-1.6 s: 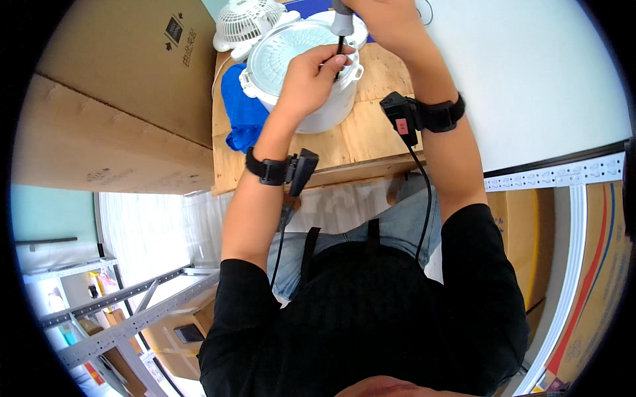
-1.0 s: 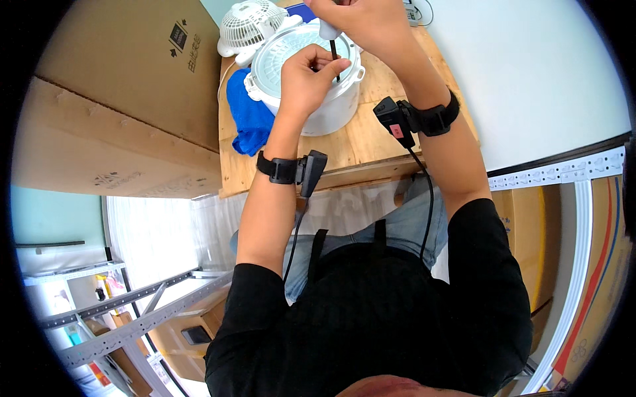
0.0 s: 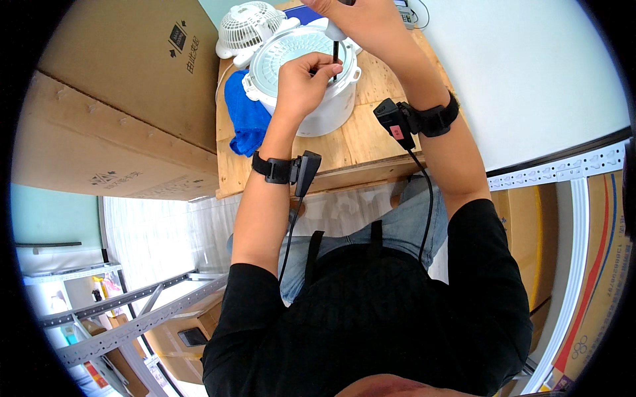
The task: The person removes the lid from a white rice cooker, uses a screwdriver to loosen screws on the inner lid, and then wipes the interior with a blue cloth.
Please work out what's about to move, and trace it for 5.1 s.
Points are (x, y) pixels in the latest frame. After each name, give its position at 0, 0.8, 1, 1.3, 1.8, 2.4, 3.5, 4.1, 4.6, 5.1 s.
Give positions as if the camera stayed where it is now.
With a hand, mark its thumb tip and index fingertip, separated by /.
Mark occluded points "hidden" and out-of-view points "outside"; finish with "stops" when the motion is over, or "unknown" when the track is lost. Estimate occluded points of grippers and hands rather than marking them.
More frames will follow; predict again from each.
gray-handled screwdriver: (336, 32) (334, 31) (337, 27) (340, 36) (345, 31) (355, 24) (427, 56) (434, 108) (410, 103) (386, 100)
left hand: (335, 67)/(337, 62) (338, 64)/(338, 65) (337, 61)/(341, 62) (337, 67)/(338, 66) (341, 69)/(337, 65) (340, 81)/(342, 63) (375, 109)/(381, 98) (368, 109)/(373, 102) (346, 98)/(337, 73) (314, 116)/(307, 92)
right hand: outside (316, 1)/outside outside (313, 3)/outside outside outside (433, 37)/(452, 26) (443, 93)/(456, 92) (412, 78)/(421, 72) (384, 76)/(395, 66)

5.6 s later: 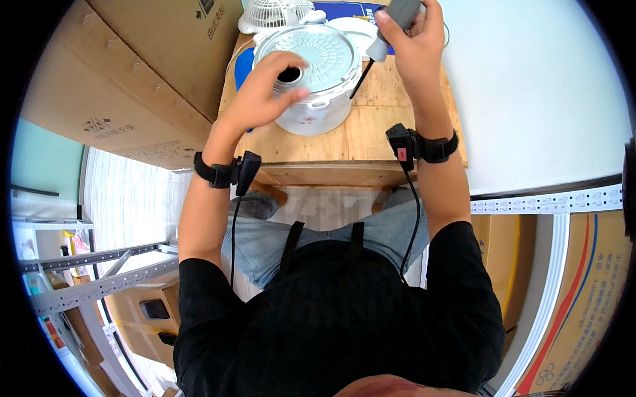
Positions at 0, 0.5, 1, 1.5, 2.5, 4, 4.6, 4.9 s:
gray-handled screwdriver: (381, 44) (342, 24) (340, 27) (338, 31) (354, 31) stops
left hand: (301, 87)/(303, 62) (334, 12)/(338, 2) (335, 14)/(337, 5) (332, 18)/(332, 5) outside outside outside outside
right hand: (379, 14)/outside (355, 11)/outside (349, 78)/(343, 63) (340, 88)/(341, 70) (332, 73)/(342, 72) (341, 74)/(341, 71) (333, 86)/(338, 71) (335, 85)/(341, 74)

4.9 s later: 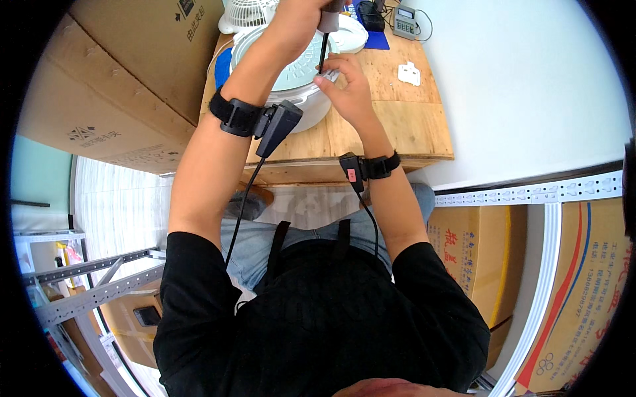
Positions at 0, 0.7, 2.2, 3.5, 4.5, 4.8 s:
gray-handled screwdriver: (329, 21) (328, 24) (291, 35) (279, 85) (236, 56) (206, 41)
left hand: outside outside outside (291, 88)/(272, 69) (245, 60)/(228, 41) (213, 35)/(202, 23)
right hand: (314, 81)/(320, 70) (316, 82)/(319, 71) (357, 80)/(355, 78) (319, 43)/(325, 25) (309, 104)/(325, 67) (324, 97)/(335, 65)

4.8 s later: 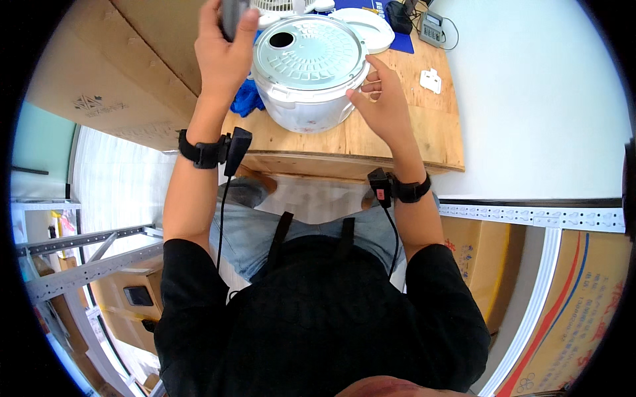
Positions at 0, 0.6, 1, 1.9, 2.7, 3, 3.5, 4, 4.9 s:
gray-handled screwdriver: (233, 18) (345, 14) (356, 21) (373, 24) (364, 21) (364, 21) (363, 20) (361, 21) (359, 24)
left hand: (242, 13)/outside outside outside outside outside outside outside outside outside
right hand: (347, 94)/(362, 62) (348, 86)/(348, 68) (344, 83)/(345, 69) (336, 71)/(344, 72) (336, 78)/(339, 70) (338, 80)/(340, 69) (339, 80)/(339, 70) (339, 76)/(340, 70) (340, 75)/(340, 69)

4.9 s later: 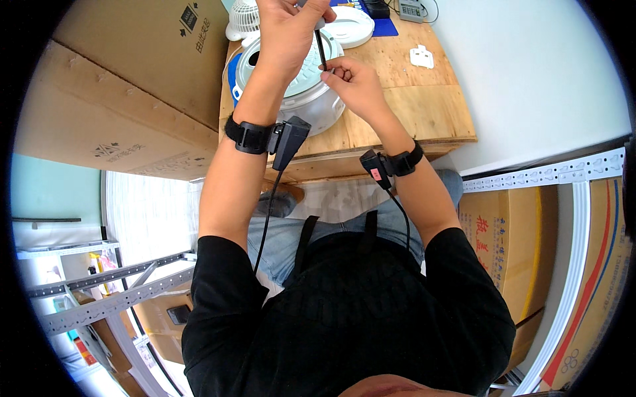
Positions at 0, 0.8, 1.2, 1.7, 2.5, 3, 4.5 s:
gray-handled screwdriver: (316, 24) (298, 16) (279, 54) (312, 82) (274, 97) (244, 92) (281, 20)
left hand: outside outside (288, 31)/(286, 31) (326, 88)/(304, 69) (298, 94)/(273, 78) (265, 87)/(251, 73) outside
right hand: (322, 75)/(322, 70) (328, 68)/(325, 63) (399, 74)/(397, 69) (384, 95)/(381, 91) (353, 75)/(355, 49) (322, 87)/(323, 59) (305, 91)/(315, 60)

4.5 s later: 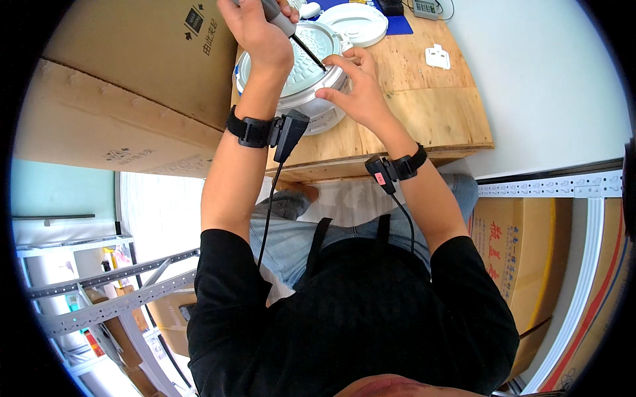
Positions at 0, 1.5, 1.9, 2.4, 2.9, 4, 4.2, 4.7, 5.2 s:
gray-handled screwdriver: (284, 25) (322, 56) (315, 20) (313, 19) (316, 20) (312, 15) (311, 18) stops
right hand: (315, 97)/(325, 64) (317, 91)/(327, 61) (319, 91)/(328, 62) (319, 91)/(329, 61) (319, 91)/(328, 61) (315, 93)/(327, 61) (315, 93)/(326, 61) (316, 91)/(326, 60) (320, 75)/(327, 63)

